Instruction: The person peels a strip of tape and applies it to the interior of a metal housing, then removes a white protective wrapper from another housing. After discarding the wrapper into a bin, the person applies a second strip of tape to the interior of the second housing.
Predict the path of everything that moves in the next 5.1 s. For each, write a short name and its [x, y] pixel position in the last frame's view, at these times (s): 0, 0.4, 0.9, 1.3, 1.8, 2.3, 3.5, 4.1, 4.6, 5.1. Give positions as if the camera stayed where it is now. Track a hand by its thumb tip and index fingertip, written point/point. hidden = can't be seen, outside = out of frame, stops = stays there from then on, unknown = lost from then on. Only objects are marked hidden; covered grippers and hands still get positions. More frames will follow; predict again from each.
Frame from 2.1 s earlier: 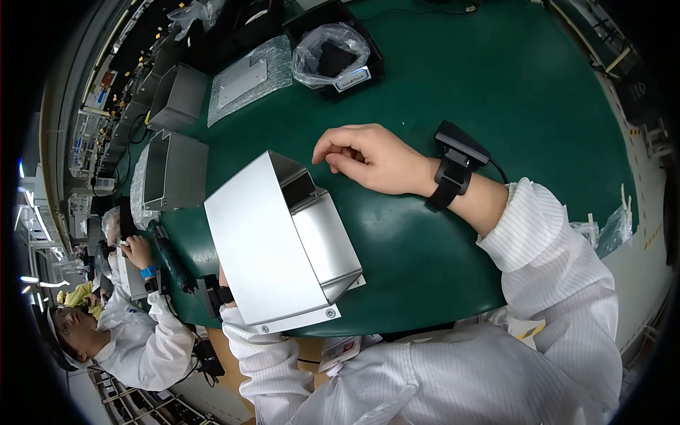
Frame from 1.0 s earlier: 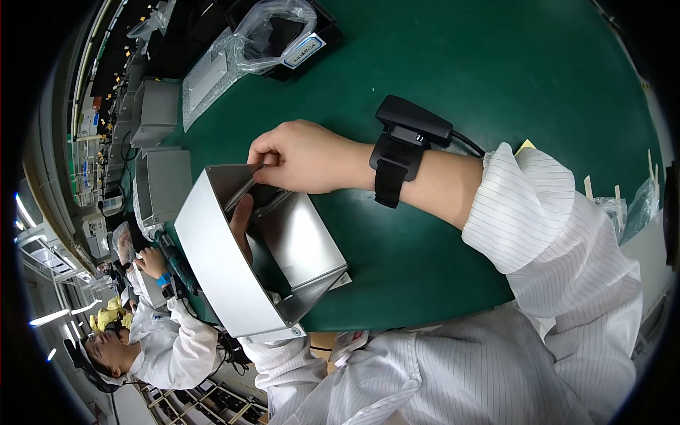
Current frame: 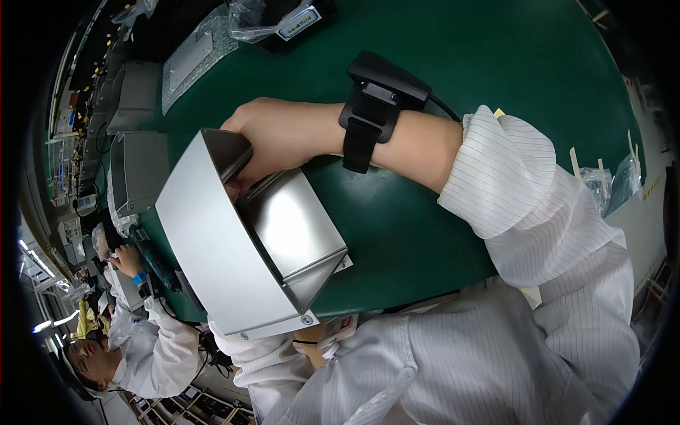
gray metal housing: [250, 232] [248, 233] [247, 239] [248, 229] [330, 168] [332, 147] [313, 120] [324, 125] [345, 149] [356, 175]
left hand: [227, 168]/[207, 152] [235, 185]/[209, 161] [211, 203]/[195, 184] [232, 182]/[209, 168] [256, 181]/[223, 148] [271, 148]/[233, 134] [274, 130]/[241, 117] [280, 118]/[263, 112] [293, 121]/[270, 108] [291, 139]/[279, 126]
right hand: [243, 184]/[231, 164] [270, 170]/[248, 155] [257, 181]/[239, 168] [252, 174]/[238, 159] [295, 118]/[275, 94] [312, 100]/[305, 79] [316, 96]/[306, 86] [311, 100]/[300, 90] [305, 104]/[299, 81] [319, 110]/[312, 84]

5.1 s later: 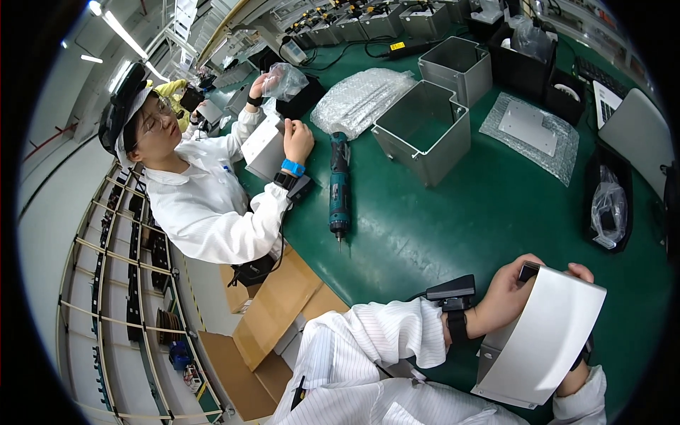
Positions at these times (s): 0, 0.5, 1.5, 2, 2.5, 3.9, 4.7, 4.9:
gray metal housing: [540, 336] [544, 332] [554, 335] [550, 334] [548, 337] [550, 327] [570, 293] [573, 291]
left hand: [543, 286]/[545, 271] [527, 265]/[545, 268] [531, 276]/[553, 265] [546, 282]/[550, 268] [538, 277]/[549, 271] [545, 282]/[546, 255] [539, 262]/[539, 211] [530, 266]/[530, 209]
right hand: [559, 284]/[569, 266] [561, 278]/[570, 259] [553, 297]/[556, 277] [552, 294]/[556, 276] [550, 301]/[555, 282] [556, 281]/[559, 270] [584, 282]/[573, 273] [590, 264]/[580, 256]

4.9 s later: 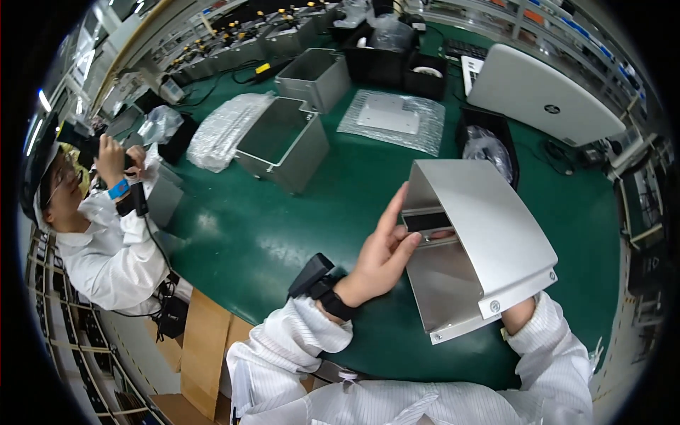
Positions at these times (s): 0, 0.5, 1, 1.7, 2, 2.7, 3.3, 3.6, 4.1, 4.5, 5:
gray metal housing: [476, 246] [485, 255] [490, 255] [497, 272] [496, 276] [455, 248] [408, 233] [393, 251] [318, 283] [247, 251] [238, 237]
left hand: [419, 237]/[402, 186] [419, 248]/[401, 195] [420, 246]/[403, 194] [425, 257]/[422, 205] [425, 257]/[424, 205] [422, 223]/[416, 187] [323, 210]/[333, 177] [402, 327]/[337, 271] [278, 282]/[267, 268] [216, 248]/[213, 242] [212, 239]/[206, 237]
right hand: [488, 218]/[475, 214] [509, 233]/[493, 229] [491, 217]/[472, 220] [489, 222]/[471, 224] [494, 222]/[473, 223] [461, 230]/[453, 222] [437, 222]/[438, 229] [426, 230]/[429, 234] [395, 295]/[383, 261] [401, 277]/[389, 249] [406, 275]/[394, 250]

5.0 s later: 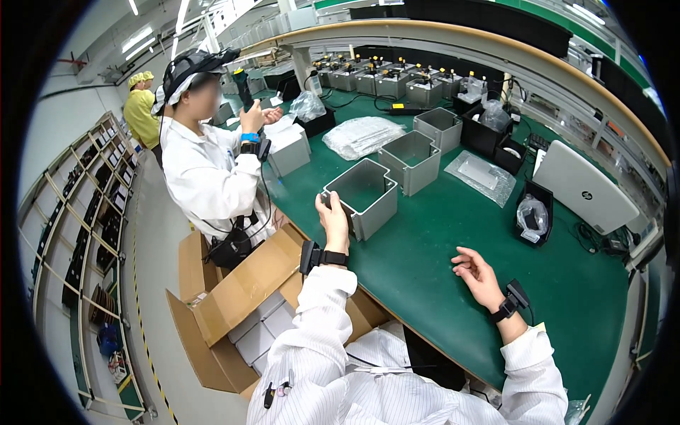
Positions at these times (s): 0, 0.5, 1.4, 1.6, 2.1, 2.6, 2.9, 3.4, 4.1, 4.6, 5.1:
white protective wrapper: hidden hidden hidden hidden hidden [267, 344] [273, 350] [260, 347] [329, 268] [486, 262] [499, 265]
left hand: [335, 194]/[323, 194] [247, 317]/[246, 316] [378, 300]/[376, 289] [328, 343]/[323, 319] [275, 353]/[270, 342] [282, 359]/[280, 342] [274, 365]/[269, 337] [254, 370]/[251, 327] [307, 328]/[248, 248] [456, 274]/[451, 237] [459, 272]/[458, 243]
right hand: [462, 270]/[461, 249] [468, 264]/[463, 254] [473, 267]/[467, 265] [478, 269]/[473, 267] [468, 270]/[463, 267] [467, 273]/[462, 270] [463, 272]/[458, 268] [464, 272]/[458, 269] [464, 282]/[459, 259] [522, 297]/[521, 258] [507, 309]/[532, 263]

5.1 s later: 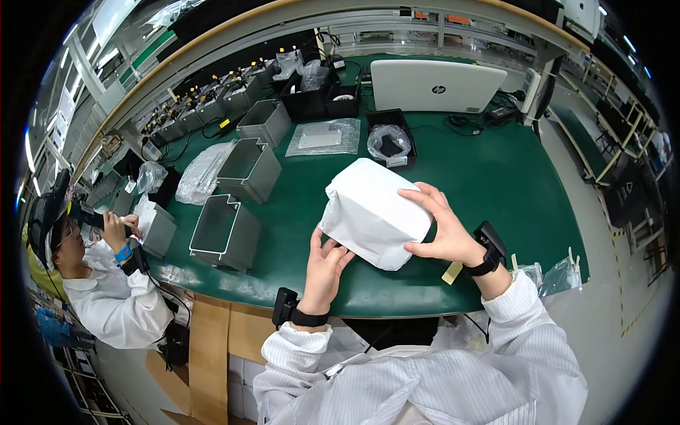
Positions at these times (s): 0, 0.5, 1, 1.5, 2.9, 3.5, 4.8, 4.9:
white protective wrapper: [376, 214] [372, 221] [375, 226] [375, 226] [374, 225] [368, 223] stops
yellow tape backing strip: [453, 272] [453, 272] [442, 288] [521, 314] hidden hidden hidden hidden
left hand: [342, 247]/[326, 221] [346, 227]/[349, 198] [347, 231]/[359, 193] [343, 218]/[358, 189] [351, 231]/[358, 218] [344, 240]/[358, 220] [317, 218]/[343, 196] [317, 218]/[341, 197]
right hand: [409, 250]/[403, 193] [406, 262]/[392, 202] [447, 291]/[446, 283] [533, 326]/[538, 319] [396, 261]/[381, 239] [398, 264]/[381, 244] [402, 261]/[387, 239] [403, 261]/[387, 238]

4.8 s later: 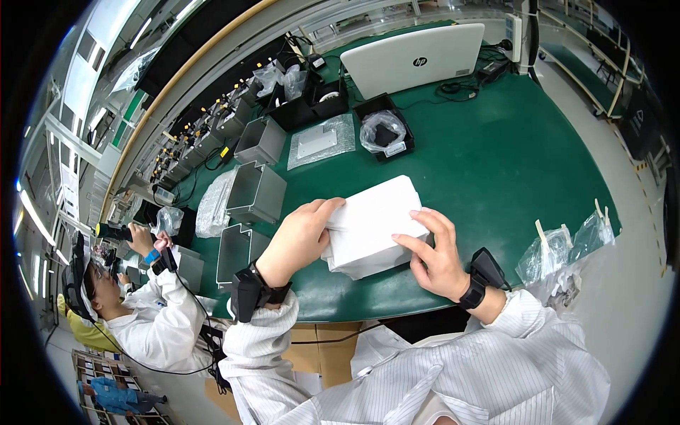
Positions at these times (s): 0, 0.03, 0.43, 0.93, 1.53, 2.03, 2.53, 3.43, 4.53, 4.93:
white protective wrapper: [374, 226] [374, 226] [386, 227] [391, 228] [386, 230] [383, 233] [381, 232] [372, 206] [363, 230] [359, 223]
gray metal housing: hidden hidden hidden hidden hidden hidden hidden [364, 241] [381, 225] [405, 221]
left hand: [324, 230]/[343, 202] [324, 230]/[342, 204] [360, 247]/[356, 221] [375, 240]/[377, 218] [374, 237]/[382, 226] [372, 215]/[374, 211] [371, 223]/[368, 198] [345, 189]/[355, 182] [333, 208]/[330, 200] [315, 209]/[312, 199]
right hand: [420, 254]/[396, 237] [420, 253]/[396, 237] [424, 247]/[404, 229] [424, 248]/[404, 231] [422, 251]/[403, 232] [423, 252]/[403, 236] [422, 250]/[404, 236] [398, 261]/[376, 242] [386, 261]/[403, 245] [409, 265]/[430, 258]

